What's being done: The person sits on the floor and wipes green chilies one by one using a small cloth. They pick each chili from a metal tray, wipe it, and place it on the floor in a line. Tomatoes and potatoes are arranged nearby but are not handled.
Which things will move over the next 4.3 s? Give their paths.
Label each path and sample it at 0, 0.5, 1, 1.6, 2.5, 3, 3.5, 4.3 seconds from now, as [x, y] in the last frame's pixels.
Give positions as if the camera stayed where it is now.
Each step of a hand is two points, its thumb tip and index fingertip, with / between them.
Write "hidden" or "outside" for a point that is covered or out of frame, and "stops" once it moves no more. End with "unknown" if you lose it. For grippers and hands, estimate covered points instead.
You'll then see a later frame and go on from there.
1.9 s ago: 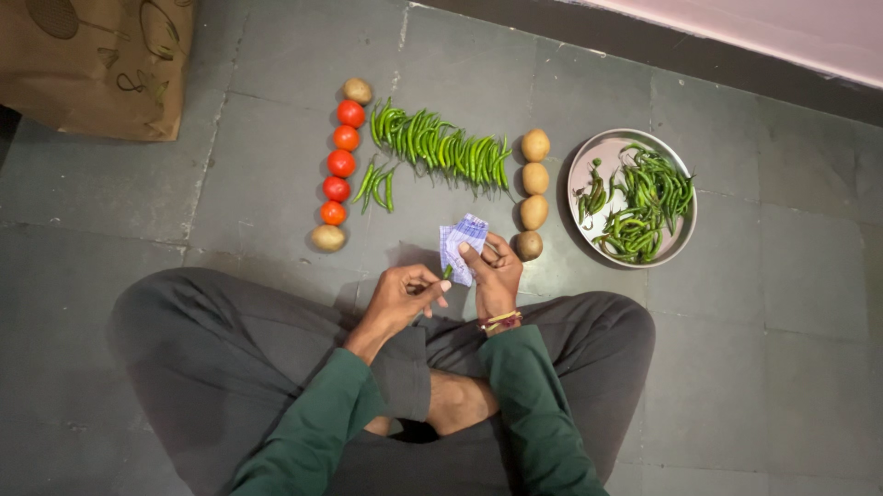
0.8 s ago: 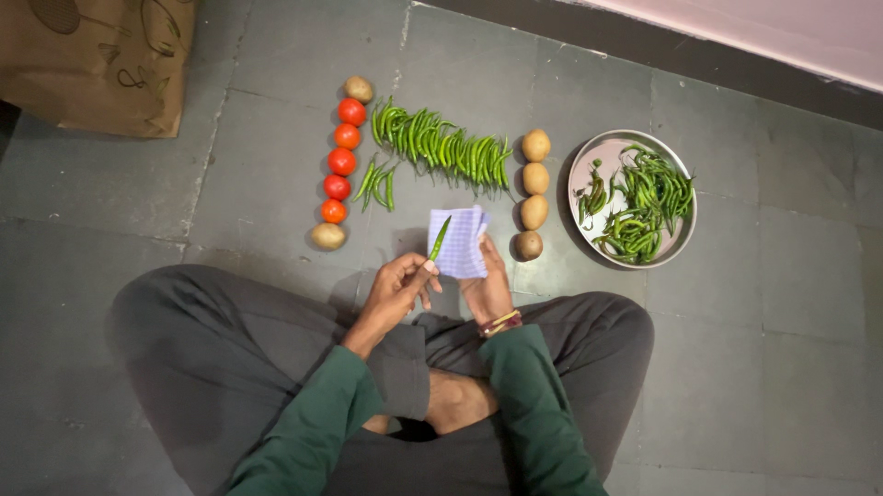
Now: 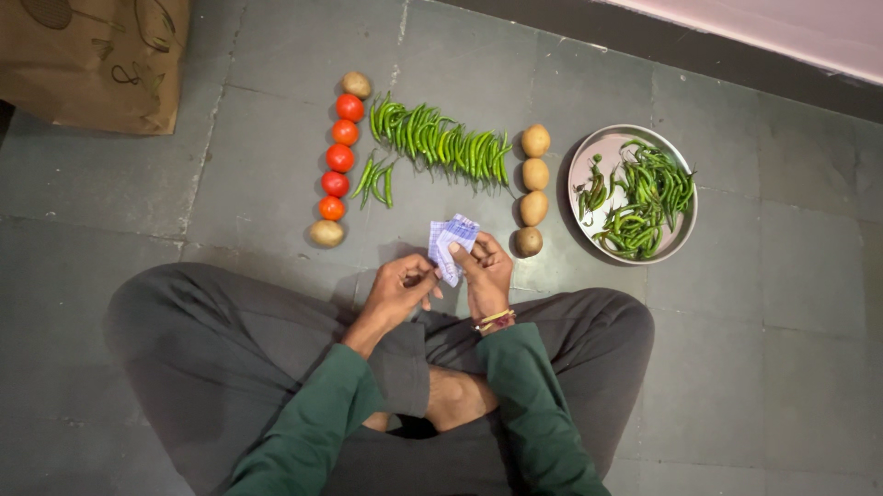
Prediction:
purple checked cloth: [451, 245] [472, 236] [472, 236] [436, 250] [467, 239] [476, 236] [448, 252] [501, 292]
long green chili: [446, 249] [450, 262] [443, 238] [439, 239] [445, 258] [430, 232] [432, 241] [436, 256]
left hand: [439, 273]/[437, 281] [443, 281]/[439, 289] [431, 267]/[433, 275] [424, 265]/[430, 271] [442, 274]/[440, 279] [425, 259]/[434, 274] [431, 277]/[436, 278] [399, 263]/[408, 256]
right hand: [454, 247]/[460, 229] [478, 239]/[490, 228] [495, 234]/[482, 223] [439, 254]/[438, 237] [468, 240]/[481, 225] [492, 234]/[490, 222] [444, 253]/[455, 232] [496, 243]/[498, 249]

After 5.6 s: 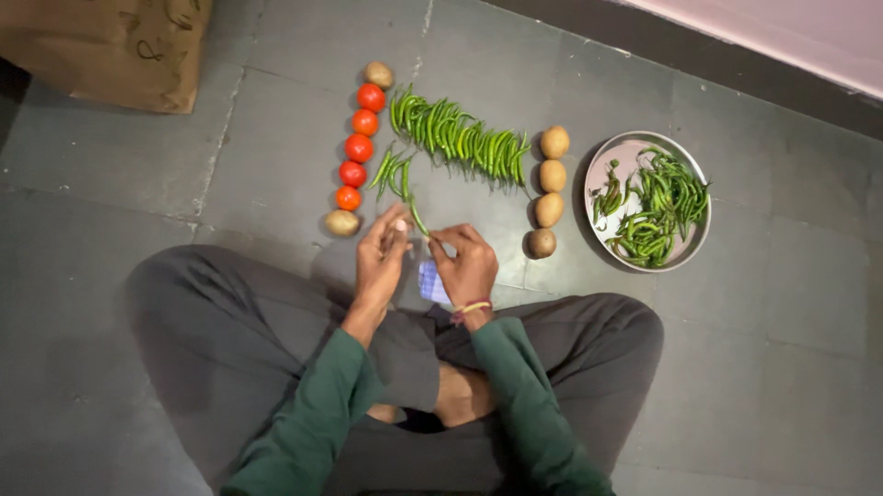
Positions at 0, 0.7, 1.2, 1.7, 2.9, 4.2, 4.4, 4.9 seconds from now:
purple checked cloth: [432, 282] [392, 238] [392, 236] [442, 234] [454, 259] stops
long green chili: [418, 220] [407, 178] stops
left hand: [402, 225]/[399, 207] [360, 217]/[379, 214] [366, 218]/[379, 217] [386, 222]/[387, 219] [440, 249]/[428, 227] [438, 260]/[449, 256] stops
right hand: [432, 242]/[434, 233] [400, 200]/[404, 197] [397, 200]/[410, 192] [466, 183]/[434, 207] [623, 221]/[626, 221] [627, 225]/[632, 223] [623, 230]/[628, 228] [653, 201]/[651, 202]

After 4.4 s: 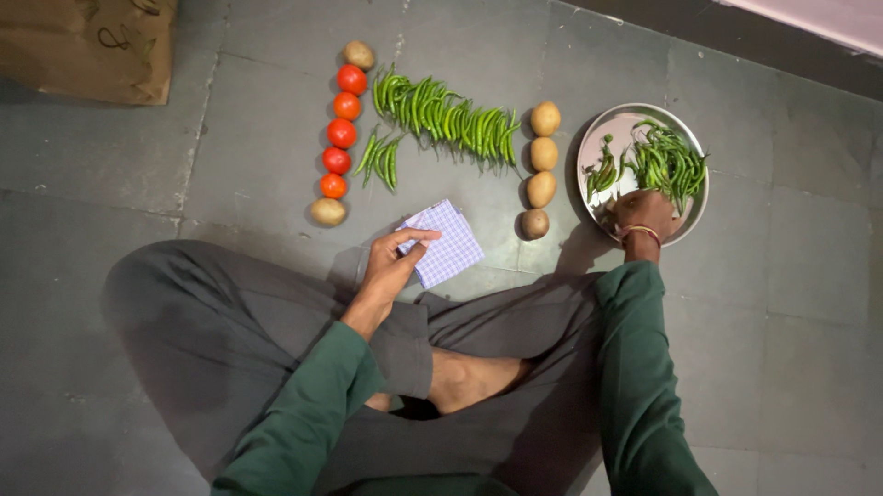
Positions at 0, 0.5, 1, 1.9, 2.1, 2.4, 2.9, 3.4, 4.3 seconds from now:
curved green chili: hidden hidden hidden hidden hidden hidden [612, 152] [462, 206] [438, 222]
right hand: [619, 204]/[624, 203] [649, 173]/[647, 174] [631, 190]/[640, 190] [606, 185]/[621, 182] [612, 185]/[621, 186] [627, 181]/[634, 183] [604, 174]/[600, 178] [461, 227]/[453, 218] [450, 233]/[454, 223]

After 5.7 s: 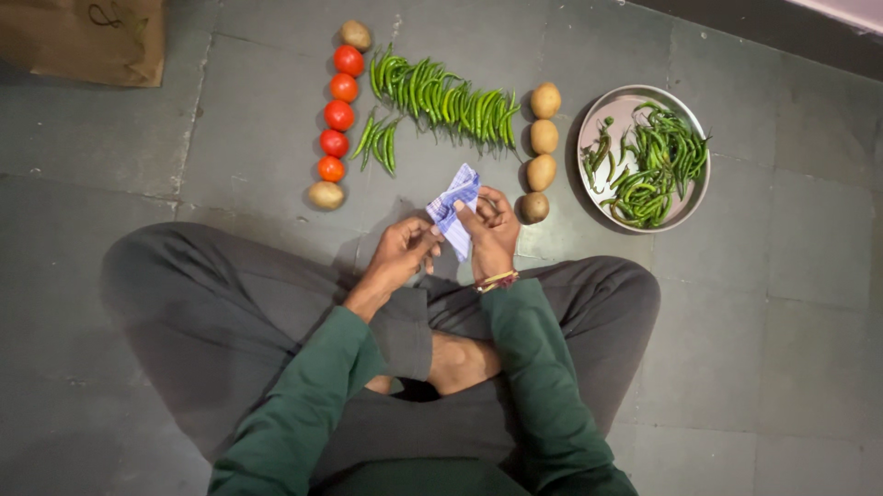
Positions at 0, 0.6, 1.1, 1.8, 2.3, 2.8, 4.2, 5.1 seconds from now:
purple checked cloth: [455, 208] [487, 199] [435, 215] [445, 215] [458, 209] [480, 200] [462, 210] [432, 214]
curved green chili: hidden [445, 205] hidden hidden hidden [448, 218] hidden [428, 197]
left hand: [439, 229]/[441, 237] [432, 224]/[437, 234] [422, 230]/[432, 228] [428, 234]/[432, 237] [436, 234]/[436, 237] [441, 237]/[438, 236] [441, 238]/[437, 237] [418, 228]/[425, 227]
right hand: [461, 208]/[475, 190] [510, 192]/[495, 179] [440, 222]/[438, 202] [449, 215]/[451, 200] [461, 208]/[464, 194] [487, 200]/[484, 195] [466, 207]/[472, 194] [437, 220]/[432, 205]

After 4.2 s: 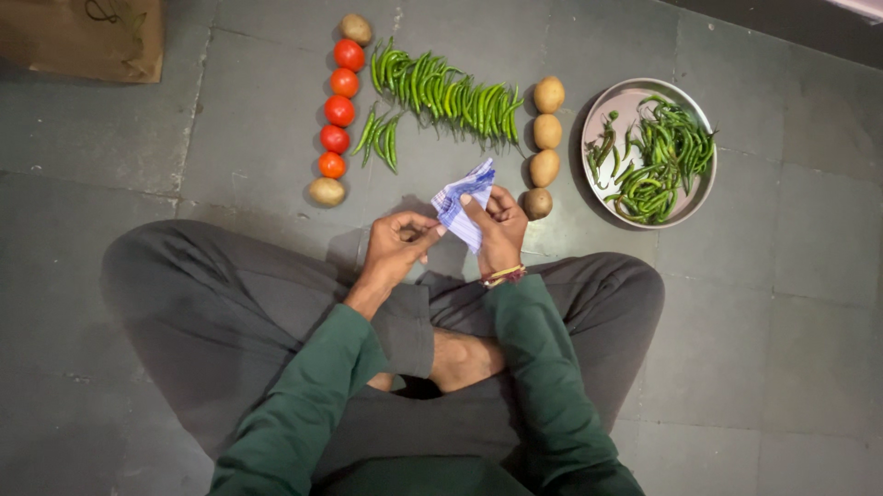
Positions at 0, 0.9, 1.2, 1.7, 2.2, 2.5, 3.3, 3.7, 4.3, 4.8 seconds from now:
purple checked cloth: [464, 203] [432, 207] [437, 213] [450, 207] [467, 201] [490, 193] [444, 211] [445, 218] [491, 191] [453, 186]
curved green chili: hidden [428, 189] hidden hidden hidden [442, 194] [435, 189] [439, 197] [443, 209] [427, 194]
left hand: [442, 231]/[438, 229] [418, 220]/[426, 220] [422, 227]/[427, 226] [430, 230]/[429, 227] [438, 230]/[435, 227] [430, 221]/[427, 221] [408, 203]/[398, 188] [415, 210]/[412, 209] [430, 217]/[431, 219] [414, 203]/[430, 219]
right hand: [467, 199]/[473, 186] [438, 213]/[433, 197] [438, 216]/[440, 198] [452, 206]/[459, 188] [471, 199]/[479, 185] [497, 190]/[496, 182] [443, 209]/[440, 196] [443, 219]/[443, 204] [495, 190]/[509, 180] [488, 192]/[448, 181]

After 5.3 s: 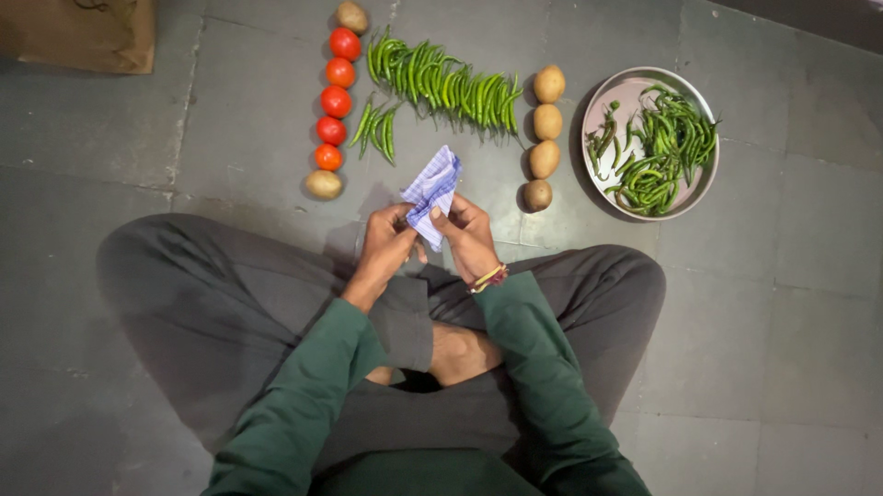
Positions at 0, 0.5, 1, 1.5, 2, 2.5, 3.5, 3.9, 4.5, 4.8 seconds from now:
purple checked cloth: [432, 194] [490, 183] [467, 177] [438, 194] [461, 189] [479, 176] [446, 204] [480, 188] [437, 203] [449, 200]
left hand: [423, 218]/[429, 221] [441, 224]/[442, 229] [421, 203]/[435, 216] [423, 221]/[429, 223] [438, 219]/[442, 228] [420, 201]/[433, 222] [424, 224]/[434, 229] [429, 213]/[436, 228] [425, 225]/[432, 228] [429, 223]/[435, 231]
right hand: [433, 212]/[426, 200] [481, 191]/[486, 185] [474, 198]/[469, 172] [442, 204]/[442, 191] [464, 194]/[468, 179] [487, 186]/[484, 170] [443, 210]/[451, 196] [479, 197]/[486, 183] [437, 210]/[440, 195] [446, 204]/[452, 191]

